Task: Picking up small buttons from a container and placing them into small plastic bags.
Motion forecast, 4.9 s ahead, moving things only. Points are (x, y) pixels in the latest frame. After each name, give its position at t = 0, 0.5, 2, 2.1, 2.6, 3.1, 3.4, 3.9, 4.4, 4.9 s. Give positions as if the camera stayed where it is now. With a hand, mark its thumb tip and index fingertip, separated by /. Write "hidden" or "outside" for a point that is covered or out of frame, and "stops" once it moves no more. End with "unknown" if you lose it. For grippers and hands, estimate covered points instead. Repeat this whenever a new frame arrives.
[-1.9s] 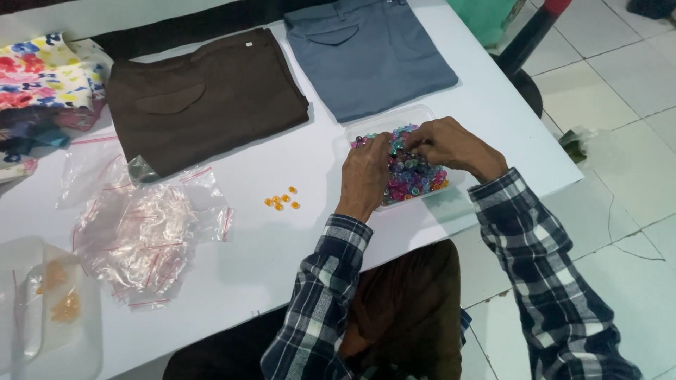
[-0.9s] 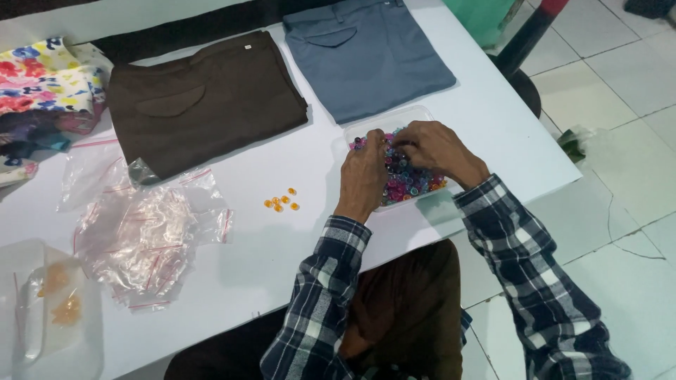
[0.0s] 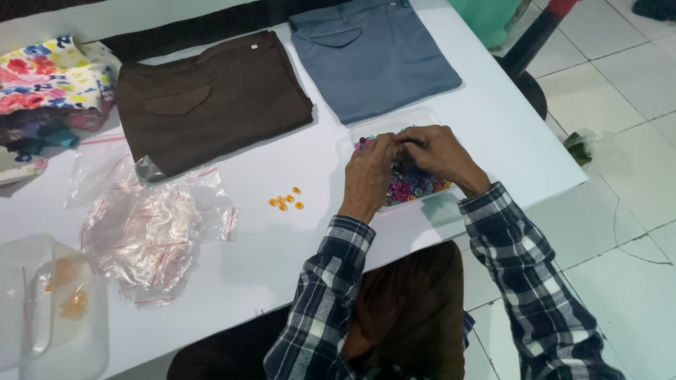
left hand: (392, 150)/(395, 140) (394, 152)/(396, 141) (293, 242)/(292, 239) (293, 241)/(291, 240) (289, 240)/(290, 236) (281, 230)/(265, 214) (286, 217)/(275, 196) (283, 222)/(271, 200) (277, 218)/(270, 197) (278, 216)/(275, 197)
right hand: (406, 145)/(394, 140) (403, 153)/(398, 131) (290, 243)/(287, 238) (288, 241)/(287, 236) (297, 236)/(294, 230) (298, 225)/(303, 195) (292, 217)/(293, 189) (288, 219)/(286, 191) (288, 215)/(285, 194) (284, 215)/(284, 195)

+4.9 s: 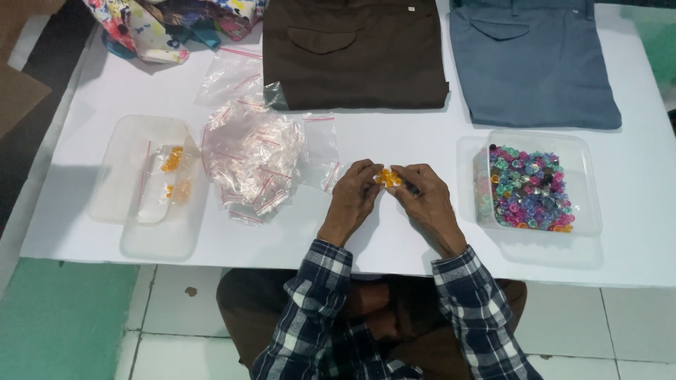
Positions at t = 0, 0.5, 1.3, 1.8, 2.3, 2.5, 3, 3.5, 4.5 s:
small clear zip bag: (320, 138) (320, 138) (320, 138) (320, 138) (320, 138) (320, 138) (329, 142) (345, 156) (396, 182)
left hand: (380, 185)/(384, 166) (380, 187)/(383, 169) (376, 187)/(381, 169) (376, 186)/(379, 168) (372, 201)/(376, 184) (348, 188)/(350, 180) (328, 163)/(325, 154) (320, 144)/(315, 136) (405, 200)/(393, 186)
right hand: (390, 186)/(394, 168) (390, 187)/(392, 168) (388, 188)/(395, 167) (387, 188)/(393, 166) (382, 194)/(397, 166) (378, 193)/(393, 169) (335, 164)/(321, 138) (352, 161)/(352, 151) (398, 185)/(393, 178)

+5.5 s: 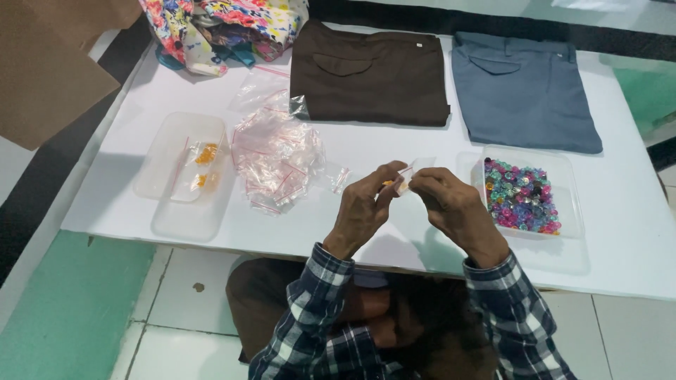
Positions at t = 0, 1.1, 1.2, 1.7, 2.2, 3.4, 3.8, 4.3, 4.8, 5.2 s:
small clear zip bag: (405, 179) (413, 207) (412, 210) (405, 188) (393, 185) (382, 179) (375, 183) (376, 184) (379, 185) (371, 183)
left hand: (399, 184)/(405, 166) (407, 222)/(412, 209) (404, 224)/(405, 216) (396, 195)/(394, 191) (388, 183)/(388, 179) (379, 184)/(380, 173) (371, 181)/(373, 169) (375, 181)/(376, 172) (380, 179)/(380, 170) (367, 178)/(370, 166)
right hand: (417, 190)/(408, 186) (427, 217)/(415, 217) (427, 221)/(416, 222) (404, 207)/(409, 144) (393, 214)/(390, 212) (393, 170)/(392, 156) (401, 183)/(398, 167) (410, 183)/(406, 172) (392, 170)/(387, 154) (402, 179)/(399, 167)

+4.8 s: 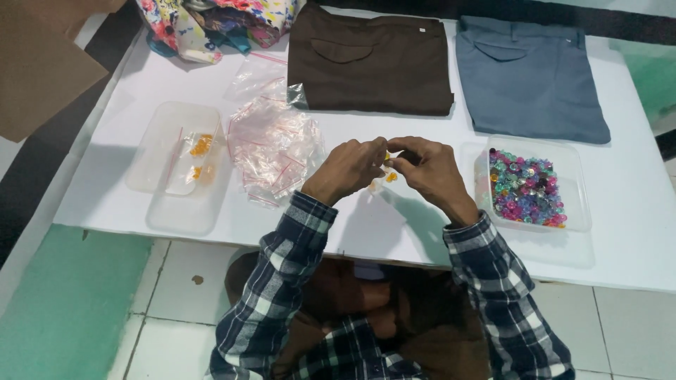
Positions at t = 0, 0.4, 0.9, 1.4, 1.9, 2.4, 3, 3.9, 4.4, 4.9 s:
bunch of orange buttons: (389, 169) (389, 175) (396, 173) (402, 169) (386, 155) (375, 182) (384, 193) (346, 184) (214, 154) (184, 156)
small clear zip bag: (378, 177) (370, 175) (372, 175) (373, 174) (375, 176) (378, 174) (384, 182) (347, 172) (207, 148) (182, 153)
left hand: (379, 171)/(379, 162) (366, 170)/(369, 158) (371, 171)/(373, 158) (371, 172)/(373, 159) (376, 172)/(378, 159) (379, 173)/(377, 159) (378, 175)/(389, 153) (351, 158)/(351, 159) (168, 132)/(159, 124) (162, 142)/(139, 129)
right hand: (392, 161)/(386, 145) (401, 171)/(398, 158) (396, 179)/(391, 173) (405, 173)/(400, 163) (390, 160)/(385, 147) (393, 171)/(387, 154) (393, 164)/(393, 156) (350, 177)/(354, 145) (225, 143)/(226, 134) (193, 135)/(194, 121)

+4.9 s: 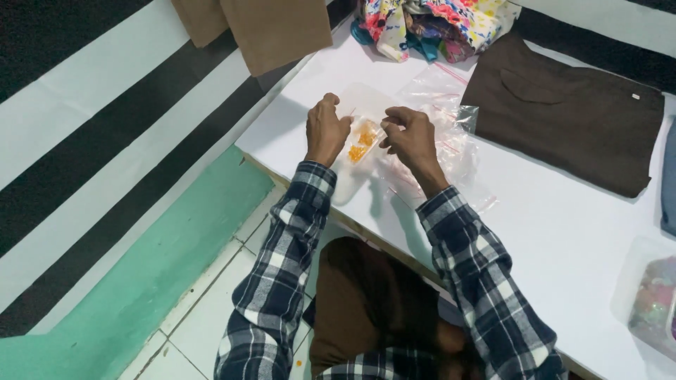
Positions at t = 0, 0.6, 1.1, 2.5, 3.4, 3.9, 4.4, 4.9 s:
bunch of orange buttons: (365, 137) (368, 135) (375, 126) (406, 156) stops
small clear zip bag: (365, 134) (369, 138) (376, 130) (401, 152) stops
left hand: (349, 119)/(337, 101) (362, 149)/(372, 130) (374, 131)/(381, 120) (671, 317)/outside outside outside outside outside
right hand: (382, 123)/(386, 111) (384, 140)/(376, 132) (400, 143)/(395, 125) outside outside outside outside outside

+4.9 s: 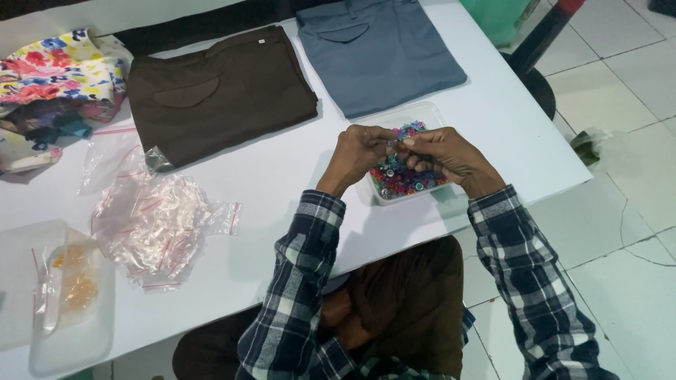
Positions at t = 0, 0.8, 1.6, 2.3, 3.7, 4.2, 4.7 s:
small shiny clear button: hidden hidden hidden hidden (406, 139) (396, 126) (392, 126)
left hand: (389, 149)/(401, 134) (387, 146)/(393, 143) (376, 150)/(381, 136) (372, 146)/(379, 131) (386, 140)/(393, 133) (399, 142)/(396, 119) (400, 134)/(396, 120)
right hand: (406, 144)/(400, 146) (410, 133)/(401, 126) (412, 143)/(404, 141) (404, 131)/(404, 131) (405, 131)/(400, 135) (395, 117)/(397, 133) (393, 115)/(394, 136)

